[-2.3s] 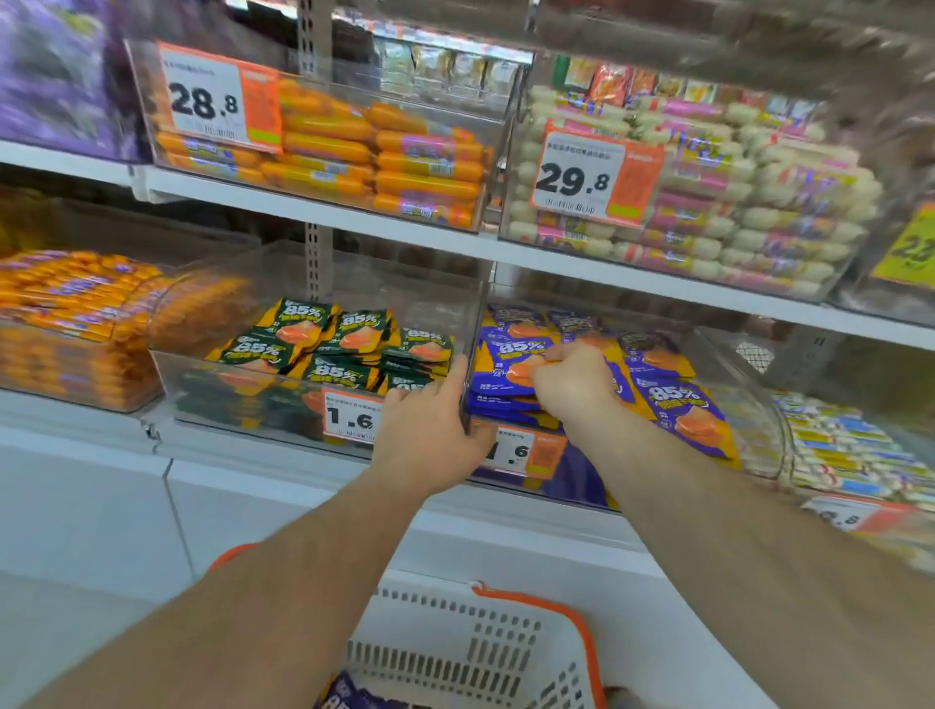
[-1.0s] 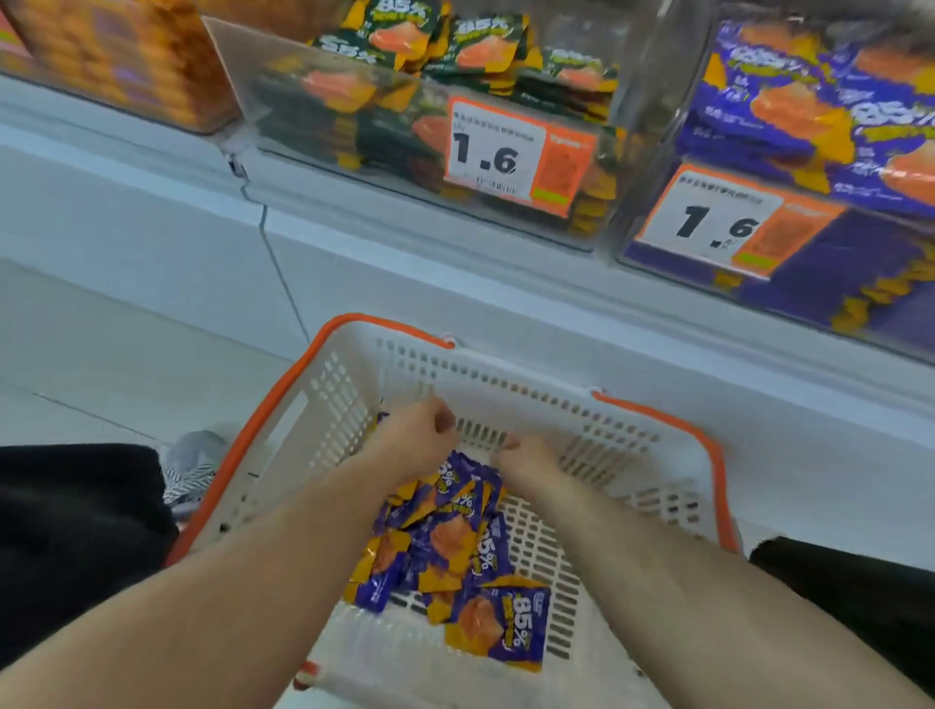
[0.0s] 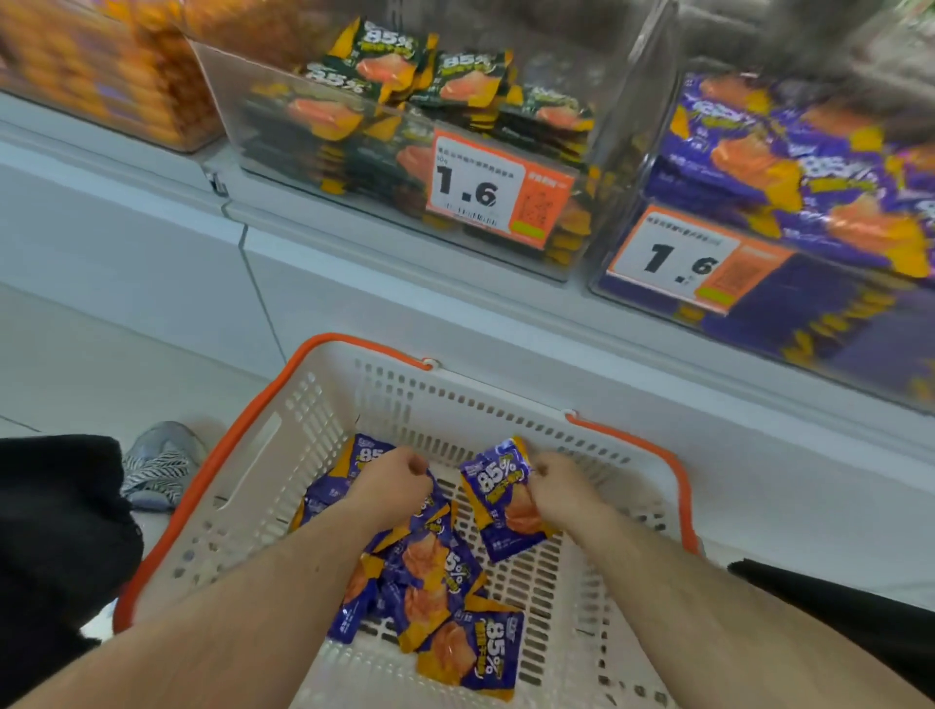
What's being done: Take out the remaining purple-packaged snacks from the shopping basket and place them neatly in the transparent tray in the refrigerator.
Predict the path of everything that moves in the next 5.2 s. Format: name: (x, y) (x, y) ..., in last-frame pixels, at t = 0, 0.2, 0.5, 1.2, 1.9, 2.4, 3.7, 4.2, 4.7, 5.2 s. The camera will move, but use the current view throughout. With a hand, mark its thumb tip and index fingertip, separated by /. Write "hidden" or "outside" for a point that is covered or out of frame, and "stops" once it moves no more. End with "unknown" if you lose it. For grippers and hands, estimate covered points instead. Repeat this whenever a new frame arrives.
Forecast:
purple snack packet: (505, 498) (516, 455) (584, 366) outside (841, 183) (856, 186) stops
purple snack packet: hidden hidden hidden hidden hidden hidden (439, 568) (436, 570) (496, 551) (642, 423)
left hand: (425, 471)/(426, 464) (479, 443)/(446, 427) (546, 373)/(570, 369) (745, 257)/(819, 109) (699, 273)/(735, 118) (548, 382)/(558, 364) (423, 489)/(430, 481) (438, 479)/(448, 473) (450, 488)/(453, 473) (630, 428)/(644, 399)
right hand: (529, 476)/(519, 487) (550, 431)/(537, 446) (630, 345)/(624, 344) outside (895, 175)/(905, 171) (589, 334)/(581, 328) (486, 573)/(491, 571) (459, 587)/(475, 583) (530, 531)/(522, 519) (681, 378)/(711, 358)

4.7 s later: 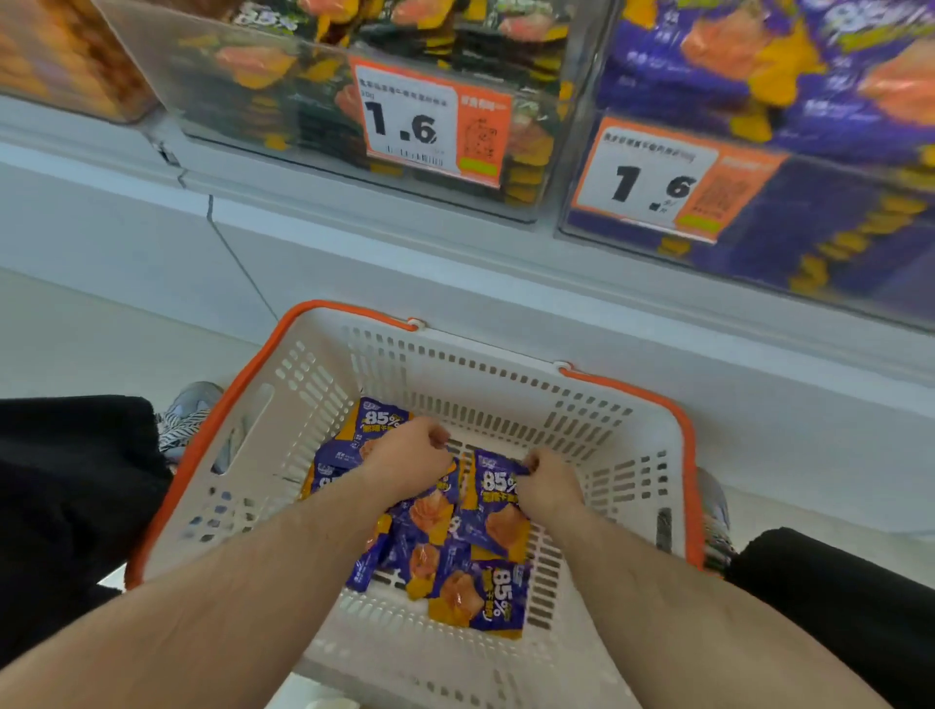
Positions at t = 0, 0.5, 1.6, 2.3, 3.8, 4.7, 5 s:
purple snack packet: (497, 506) (619, 373) outside outside stops
purple snack packet: (479, 595) (479, 595) (479, 595) (479, 595) (512, 396) outside outside
left hand: (442, 448)/(446, 432) (603, 379)/(619, 347) (867, 217)/outside (592, 364)/(598, 311) (497, 382)/(490, 390) outside outside
right hand: (531, 486)/(522, 475) (662, 322)/(694, 296) outside (614, 346)/(605, 311) (537, 344)/(575, 311) outside outside

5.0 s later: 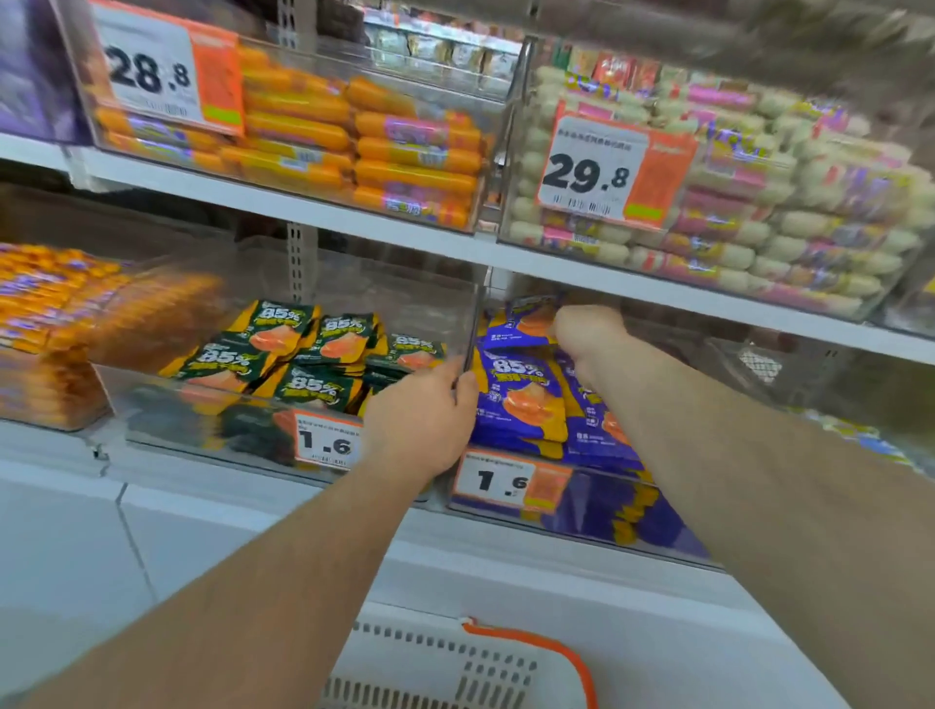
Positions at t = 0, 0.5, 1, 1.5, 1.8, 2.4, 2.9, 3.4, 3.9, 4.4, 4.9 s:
purple snack packet: outside outside outside outside outside outside outside (483, 531) (607, 368) (585, 335) (579, 334)
left hand: (466, 366)/(460, 373) (469, 362)/(465, 359) (449, 384)/(448, 352) (322, 692)/(327, 683) outside outside outside/(417, 658) (475, 530)/(468, 473) (516, 378)/(492, 330) (512, 372)/(489, 344) (513, 375)/(491, 343)
right hand: (541, 324)/(541, 319) (506, 337)/(537, 329) (504, 302)/(501, 318) outside outside outside (439, 695)/(433, 676) (521, 545)/(542, 510) (636, 399)/(631, 349) (610, 350)/(609, 357) (593, 340)/(603, 360)

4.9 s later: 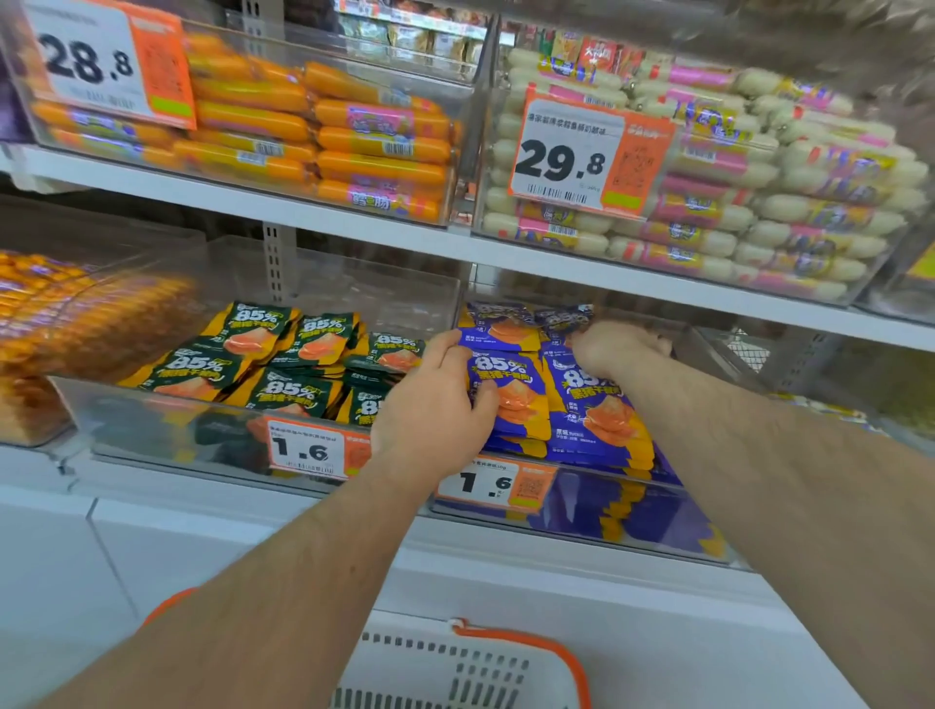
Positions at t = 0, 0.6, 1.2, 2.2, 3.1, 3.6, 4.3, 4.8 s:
purple snack packet: hidden hidden outside outside (554, 467) (672, 346) (641, 346) (661, 359)
left hand: (493, 373)/(471, 340) (397, 564)/(397, 518) outside/(293, 705) outside/(309, 703) (536, 431)/(525, 404) (540, 386)/(506, 354) (538, 387)/(505, 350) (528, 424)/(517, 354)
right hand: (578, 333)/(589, 354) (410, 498)/(414, 510) outside outside (585, 511)/(590, 444) (703, 357)/(682, 351) (661, 357)/(664, 360) (578, 342)/(566, 354)

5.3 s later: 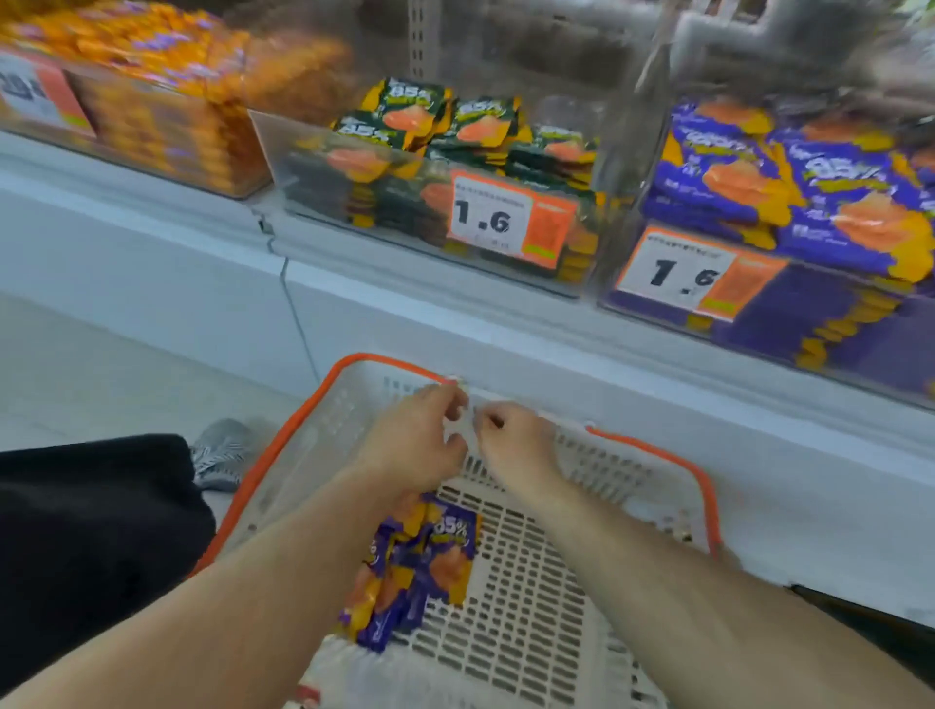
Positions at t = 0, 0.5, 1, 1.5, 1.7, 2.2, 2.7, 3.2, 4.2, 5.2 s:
purple snack packet: hidden (405, 495) (424, 495) (519, 437) (551, 389) (809, 131) (729, 134) (730, 151) stops
purple snack packet: hidden hidden hidden (426, 515) (426, 515) (426, 515) hidden hidden (413, 502) (512, 419)
left hand: (459, 430)/(464, 394) (398, 444)/(403, 430) (404, 460)/(408, 449) (489, 430)/(476, 422) (516, 393)/(511, 362) (660, 155)/(648, 106) (677, 191)/(664, 150) (661, 182)/(639, 125) (399, 451)/(404, 440) (498, 390)/(492, 375)
right hand: (483, 419)/(481, 444) (401, 508)/(413, 532) (427, 504)/(440, 504) (546, 451)/(534, 438) (593, 414)/(608, 395) (839, 189)/(865, 131) (765, 138)/(754, 141) (784, 129)/(780, 126) (412, 504)/(429, 528) (557, 448)/(566, 398)

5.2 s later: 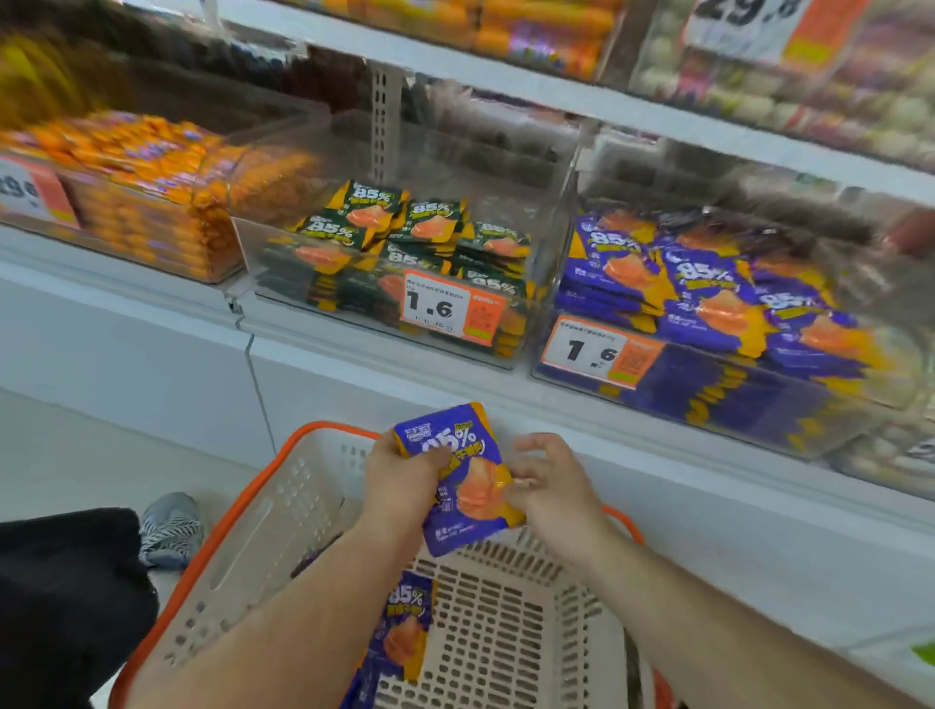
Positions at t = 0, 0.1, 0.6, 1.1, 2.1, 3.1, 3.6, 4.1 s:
purple snack packet: (460, 478) (491, 455) (737, 290) (715, 280) (718, 292) stops
purple snack packet: hidden hidden hidden hidden (392, 590) (368, 562) (439, 525) (597, 473)
left hand: (447, 452)/(442, 438) (480, 425)/(470, 408) (631, 273)/(580, 208) (621, 313)/(573, 232) (492, 427)/(494, 398) (352, 534)/(356, 524) (437, 502)/(402, 524) (540, 423)/(536, 389)
right hand: (501, 504)/(507, 457) (536, 484)/(538, 444) (772, 337)/(782, 286) (755, 289)/(773, 268) (528, 387)/(516, 383) (386, 586)/(387, 577) (444, 526)/(448, 509) (612, 474)/(605, 455)

